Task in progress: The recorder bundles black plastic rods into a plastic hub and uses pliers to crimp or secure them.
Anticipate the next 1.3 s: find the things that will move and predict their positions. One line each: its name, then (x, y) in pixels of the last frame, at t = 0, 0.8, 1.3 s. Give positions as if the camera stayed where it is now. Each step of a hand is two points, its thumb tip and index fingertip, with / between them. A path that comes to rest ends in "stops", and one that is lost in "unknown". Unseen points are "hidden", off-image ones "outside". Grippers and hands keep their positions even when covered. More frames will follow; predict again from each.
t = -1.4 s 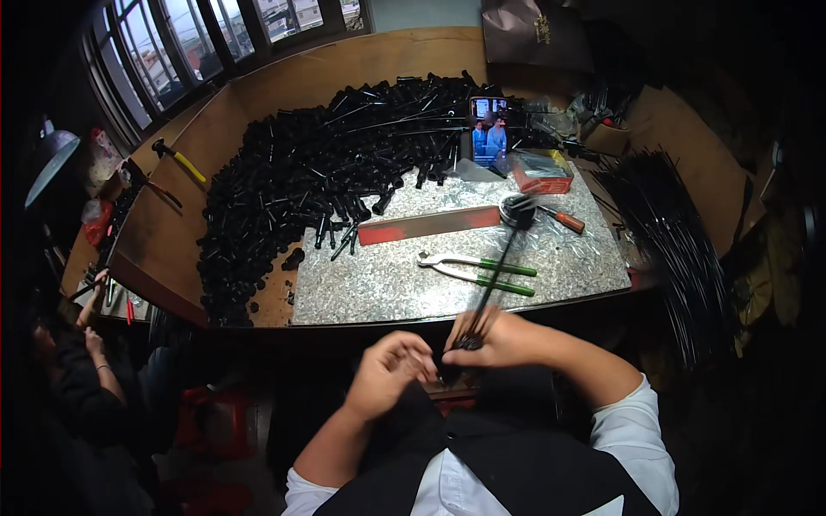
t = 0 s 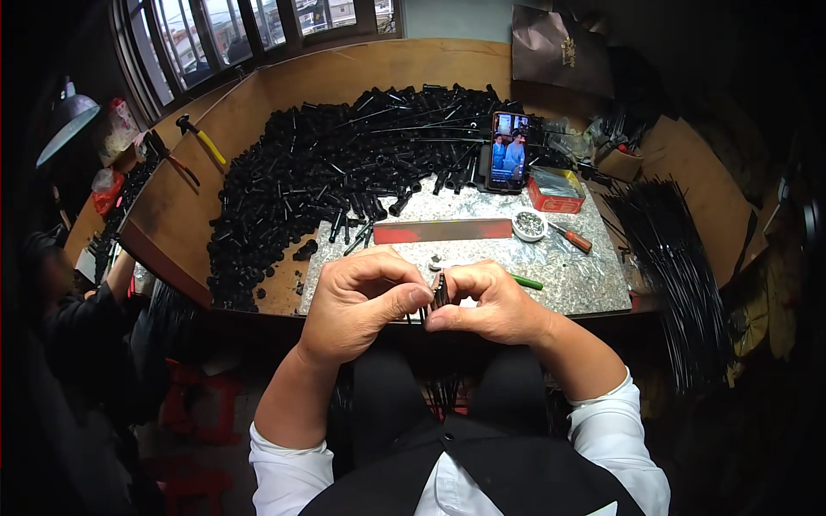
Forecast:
bundle of black rods: (438, 299) (432, 291) (456, 282)
left hand: (425, 290)/(418, 288) (395, 248)/(400, 223) (256, 267)/(257, 265)
right hand: (426, 323)/(462, 313) (428, 299)/(439, 291) (448, 277)/(447, 266)

